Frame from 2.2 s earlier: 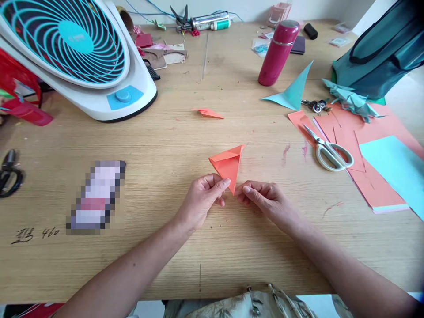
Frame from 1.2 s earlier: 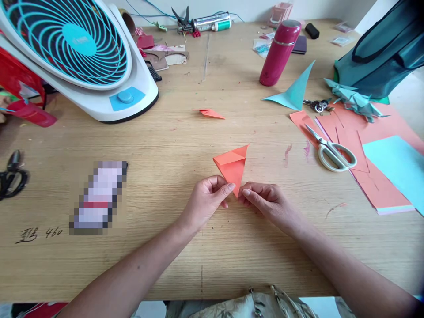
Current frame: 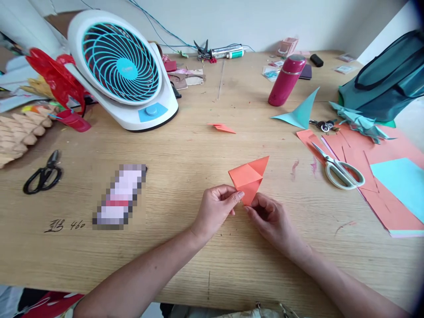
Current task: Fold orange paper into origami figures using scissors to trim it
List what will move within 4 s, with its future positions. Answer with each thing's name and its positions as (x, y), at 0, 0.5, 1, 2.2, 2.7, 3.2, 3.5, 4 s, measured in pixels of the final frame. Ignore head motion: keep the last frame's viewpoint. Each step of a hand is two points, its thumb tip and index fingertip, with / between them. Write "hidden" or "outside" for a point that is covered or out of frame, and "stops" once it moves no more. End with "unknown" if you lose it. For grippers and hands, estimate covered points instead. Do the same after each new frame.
large folded orange paper triangle: (248, 178) (249, 181) (254, 185) (250, 187) (248, 188) (246, 188) (243, 185) (247, 187)
left hand: (246, 192)/(242, 199) (242, 188)/(241, 193) (243, 186)/(245, 186) (237, 182)/(238, 182) (232, 180)/(234, 184) (231, 179)/(231, 183) (231, 181)/(230, 179) (235, 183)/(234, 184)
right hand: (246, 207)/(252, 217) (246, 209)/(256, 219) (245, 209)/(252, 220) (244, 208)/(251, 219) (245, 210)/(252, 220) (245, 212)/(253, 221) (245, 213)/(252, 220) (241, 209)/(242, 214)

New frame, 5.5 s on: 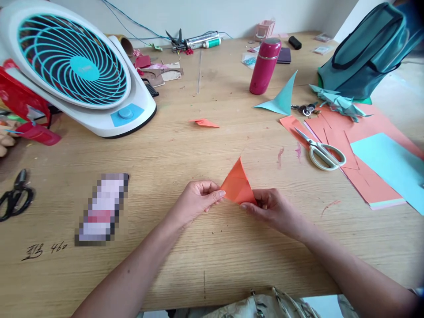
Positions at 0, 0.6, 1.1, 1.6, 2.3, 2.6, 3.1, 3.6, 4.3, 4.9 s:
large folded orange paper triangle: (238, 185) (237, 199) (236, 201) (236, 202) (236, 199) (237, 196) (237, 196) (236, 197) (239, 201) (240, 203)
left hand: (227, 192)/(221, 200) (227, 209)/(217, 216) (221, 210)/(216, 219) (221, 209)/(222, 212) (231, 226)/(236, 212) (238, 223)/(242, 207) (240, 229)/(245, 205) (248, 250)/(244, 204) (253, 239)/(241, 190) (254, 229)/(238, 183)
right hand: (242, 206)/(251, 215) (257, 218)/(253, 204) (257, 219)/(257, 225) (256, 220)/(257, 230) (265, 239)/(250, 226) (266, 237)/(249, 225) (264, 236)/(249, 225) (261, 239)/(249, 227) (263, 239)/(247, 223) (263, 238)/(249, 227)

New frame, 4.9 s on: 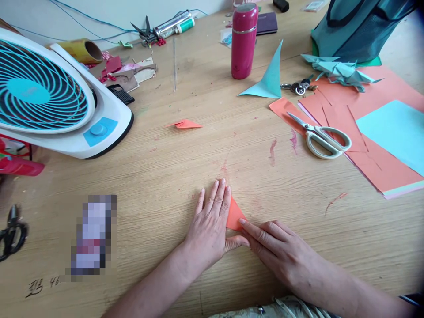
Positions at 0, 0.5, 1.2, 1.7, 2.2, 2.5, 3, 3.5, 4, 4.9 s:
large folded orange paper triangle: (233, 212) (231, 209) (228, 209) (227, 208) (236, 208) (240, 216) (231, 212) (234, 215) (229, 219) (210, 210)
left hand: (250, 238)/(229, 189) (246, 222)/(225, 180) (218, 202)/(215, 195) (229, 230)/(218, 202) (228, 211)/(227, 211) (231, 208)/(228, 214) (229, 205)/(229, 216) (223, 207)/(225, 222) (220, 209)/(222, 222) (210, 195)/(218, 205)
right hand: (259, 253)/(244, 238) (260, 254)/(241, 235) (260, 254)/(243, 236) (260, 256)/(242, 235) (263, 251)/(246, 239) (245, 202)/(240, 201) (235, 202)/(235, 207) (238, 208)/(237, 214) (235, 209)/(237, 219) (234, 201)/(239, 211)

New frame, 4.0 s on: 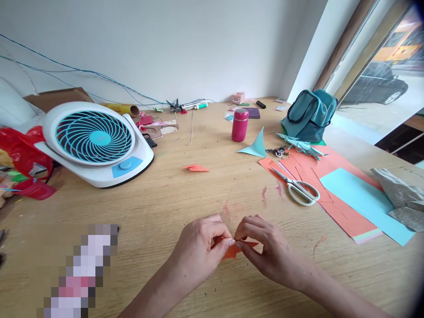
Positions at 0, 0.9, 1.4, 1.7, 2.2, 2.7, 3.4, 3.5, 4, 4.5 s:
large folded orange paper triangle: (235, 249) (218, 241) (211, 235) (210, 230) (217, 239) (224, 247) (229, 251) (232, 257) (224, 248) (229, 228)
left hand: (227, 240)/(229, 252) (220, 225)/(226, 236) (211, 216)/(214, 223) (210, 212)/(211, 219) (220, 220)/(221, 226) (226, 224)/(225, 232) (229, 230)/(226, 238) (232, 234)/(229, 241) (225, 225)/(221, 233) (218, 214)/(215, 225)
right hand: (239, 241)/(241, 249) (238, 234)/(242, 244) (238, 228)/(245, 237) (239, 226)/(252, 237) (237, 232)/(240, 238) (235, 235)/(240, 243) (232, 239)/(240, 249) (231, 241)/(240, 249) (230, 243)/(241, 253) (237, 228)/(247, 242)

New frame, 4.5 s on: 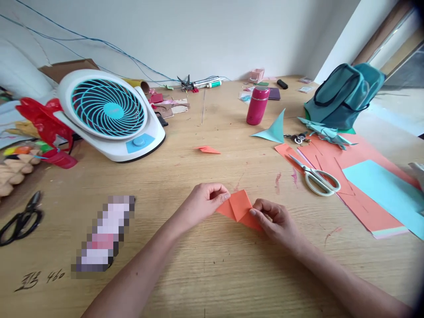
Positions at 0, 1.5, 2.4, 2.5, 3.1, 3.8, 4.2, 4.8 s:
large folded orange paper triangle: (240, 208) (239, 211) (243, 219) (244, 222) (237, 226) (241, 223) (245, 231) (247, 239)
left hand: (229, 195)/(226, 204) (231, 197)/(232, 202) (228, 202)/(235, 209) (229, 203)/(236, 211) (229, 202)/(234, 210) (228, 205)/(233, 208) (247, 237)/(243, 230) (243, 240)/(240, 232)
right hand: (249, 209)/(257, 223) (247, 212)/(247, 212) (253, 206)/(247, 199) (253, 209)/(245, 204) (248, 218)/(250, 223) (250, 214)/(250, 216) (250, 212)/(252, 218) (254, 232)/(255, 235)

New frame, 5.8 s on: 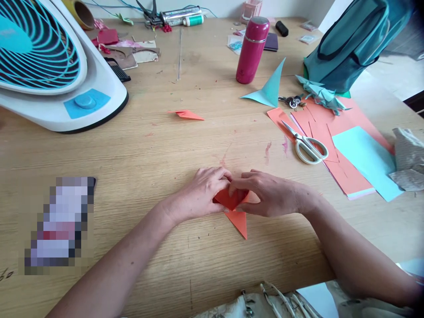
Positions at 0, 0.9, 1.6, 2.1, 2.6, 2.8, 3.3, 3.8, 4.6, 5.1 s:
left hand: (228, 206)/(231, 197) (228, 208)/(229, 199) (211, 199)/(212, 199) (209, 197)/(209, 200) (209, 196)/(206, 198) (210, 196)/(206, 199) (207, 195)/(206, 198) (204, 193)/(204, 198) (213, 228)/(225, 211) (214, 229)/(225, 211)
right hand: (240, 207)/(236, 205) (242, 204)/(246, 203) (241, 205)/(250, 208) (237, 202)/(247, 206) (237, 198)/(249, 203) (236, 197)/(249, 203) (238, 195)/(248, 202) stops

